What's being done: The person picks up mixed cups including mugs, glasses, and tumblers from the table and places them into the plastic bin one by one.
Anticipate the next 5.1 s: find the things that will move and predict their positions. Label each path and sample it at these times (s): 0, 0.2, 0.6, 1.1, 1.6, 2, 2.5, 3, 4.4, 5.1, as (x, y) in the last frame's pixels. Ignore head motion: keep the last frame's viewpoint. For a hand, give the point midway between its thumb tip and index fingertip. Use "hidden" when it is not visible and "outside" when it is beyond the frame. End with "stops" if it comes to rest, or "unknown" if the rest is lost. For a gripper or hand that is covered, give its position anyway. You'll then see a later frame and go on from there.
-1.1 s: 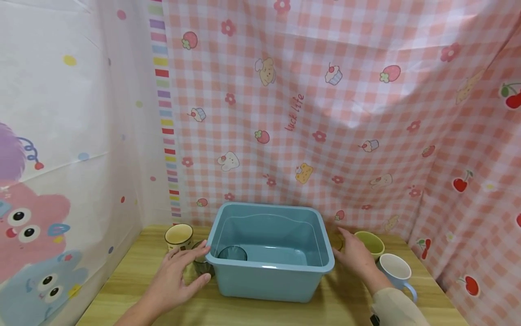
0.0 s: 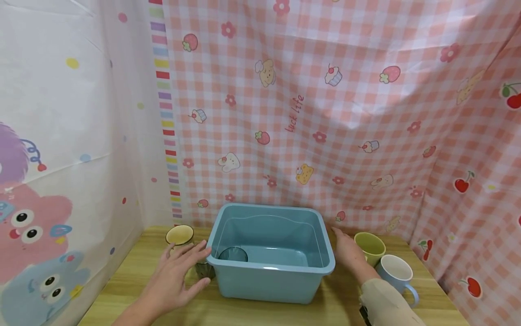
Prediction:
translucent amber glass: (333, 240) (333, 240) (333, 238) (335, 236) (336, 234) (337, 233) (343, 231) (348, 227) (354, 220) (353, 215)
right hand: (327, 234) (327, 235) (328, 234) (327, 231) (329, 225) (331, 224) (339, 220) (343, 216) (352, 207) (351, 202)

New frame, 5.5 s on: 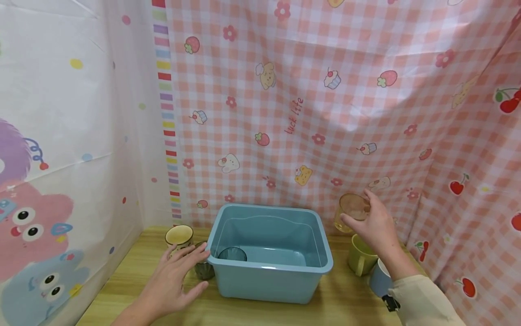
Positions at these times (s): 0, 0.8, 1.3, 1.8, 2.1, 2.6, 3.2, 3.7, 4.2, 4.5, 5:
translucent amber glass: (350, 213) (342, 209) (335, 209) (327, 211) (322, 213) (316, 217) (309, 223) (304, 228) (299, 231) (296, 233) (289, 240)
right hand: (349, 200) (340, 197) (333, 197) (324, 199) (320, 201) (313, 205) (305, 212) (300, 215) (295, 219) (292, 221) (284, 226)

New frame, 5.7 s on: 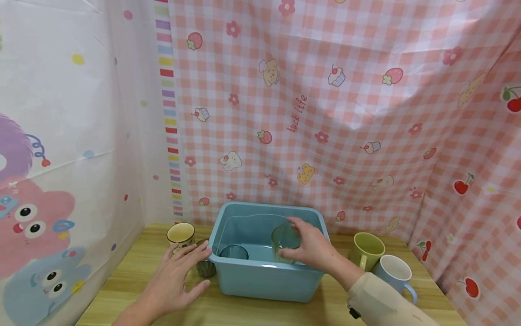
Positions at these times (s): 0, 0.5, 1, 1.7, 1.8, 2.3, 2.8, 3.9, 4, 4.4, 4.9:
translucent amber glass: (286, 244) (282, 246) (278, 248) (278, 249) (278, 249) (278, 252) (274, 254) (270, 257) (270, 258) (268, 257) (265, 257)
right hand: (281, 231) (276, 235) (273, 236) (273, 239) (274, 239) (274, 242) (271, 244) (266, 251) stops

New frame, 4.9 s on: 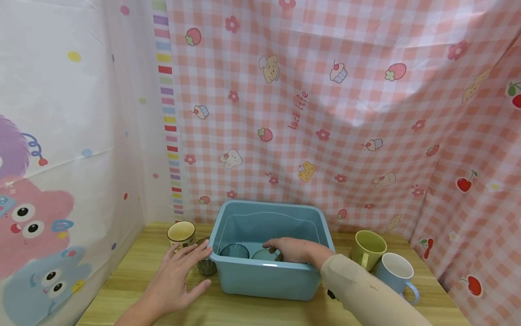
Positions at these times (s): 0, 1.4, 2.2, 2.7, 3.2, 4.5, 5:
right hand: (267, 251) (268, 239) (270, 227) (275, 219) (281, 217) (324, 212) (345, 216)

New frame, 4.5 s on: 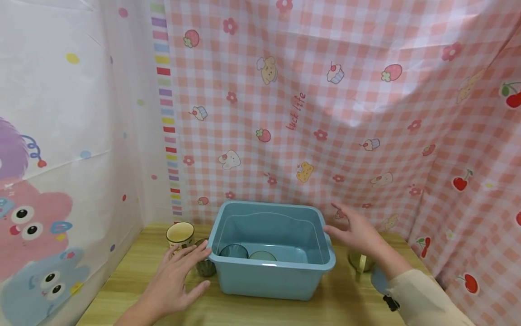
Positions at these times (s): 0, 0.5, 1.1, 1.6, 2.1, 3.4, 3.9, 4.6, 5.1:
blue mug with white interior: (381, 281) (381, 281) (381, 281) (381, 281) (381, 281) (381, 281) (390, 271) stops
right hand: (322, 212) (343, 216) (361, 223) (378, 232) (390, 244) (393, 283) (397, 284) (395, 282) (401, 277)

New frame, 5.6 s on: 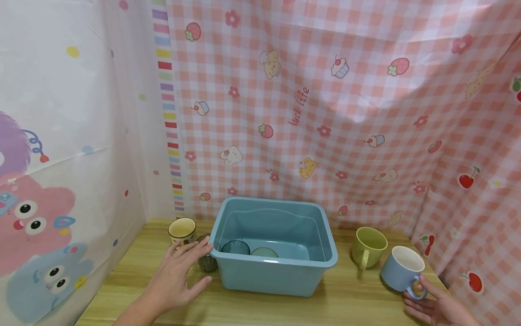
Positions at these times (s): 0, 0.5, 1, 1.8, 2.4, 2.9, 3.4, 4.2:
blue mug with white interior: (402, 269) (404, 265) (406, 263) (406, 259) (408, 256) (409, 254) (410, 253) (407, 249)
right hand: (405, 276) (411, 273) (412, 270) (409, 266) (419, 265) (419, 263) stops

